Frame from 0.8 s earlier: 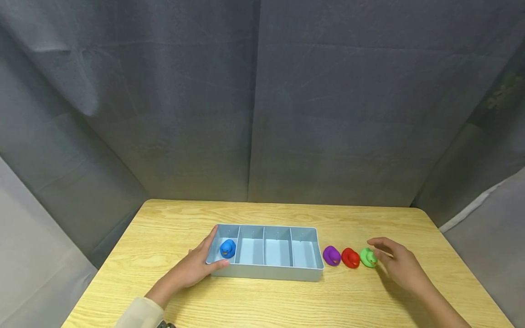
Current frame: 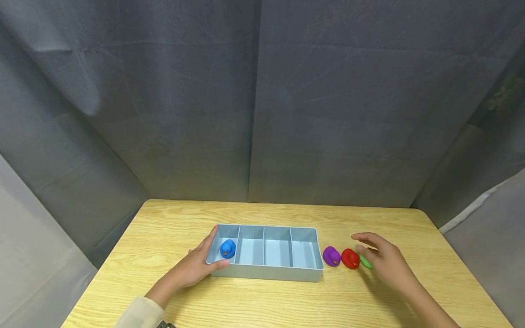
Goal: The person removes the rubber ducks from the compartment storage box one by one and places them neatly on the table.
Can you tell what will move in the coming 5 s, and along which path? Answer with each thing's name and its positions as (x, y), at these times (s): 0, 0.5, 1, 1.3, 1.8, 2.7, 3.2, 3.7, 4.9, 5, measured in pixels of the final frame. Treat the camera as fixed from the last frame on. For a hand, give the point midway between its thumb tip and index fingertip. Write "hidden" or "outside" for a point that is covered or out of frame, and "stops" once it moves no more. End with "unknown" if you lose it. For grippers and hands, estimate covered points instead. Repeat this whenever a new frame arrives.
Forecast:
right hand: (358, 240) (339, 240) (317, 239) (305, 241) (286, 241) (256, 239) (244, 241) (237, 240) (235, 245) (235, 244)

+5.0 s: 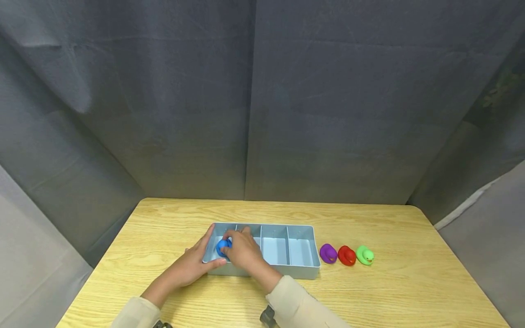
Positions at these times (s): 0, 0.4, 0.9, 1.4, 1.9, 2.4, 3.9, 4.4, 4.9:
blue rubber duck: (224, 247) (223, 245) (223, 245) (224, 241) (225, 238) (231, 236) (272, 234) (290, 237) (317, 237)
right hand: (232, 243) (230, 240) (230, 239) (230, 235) (233, 232) (237, 230) (280, 230) (298, 232) (325, 232)

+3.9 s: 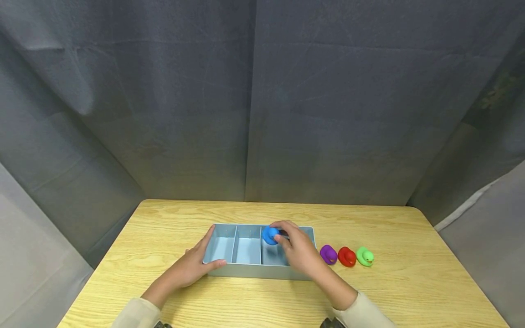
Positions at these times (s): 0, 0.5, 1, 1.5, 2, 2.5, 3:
blue rubber duck: (272, 235) (290, 237) (316, 237) (347, 240) (371, 242) (383, 253) (382, 256)
right hand: (279, 230) (298, 233) (325, 233) (355, 235) (378, 237) (390, 246) (388, 250)

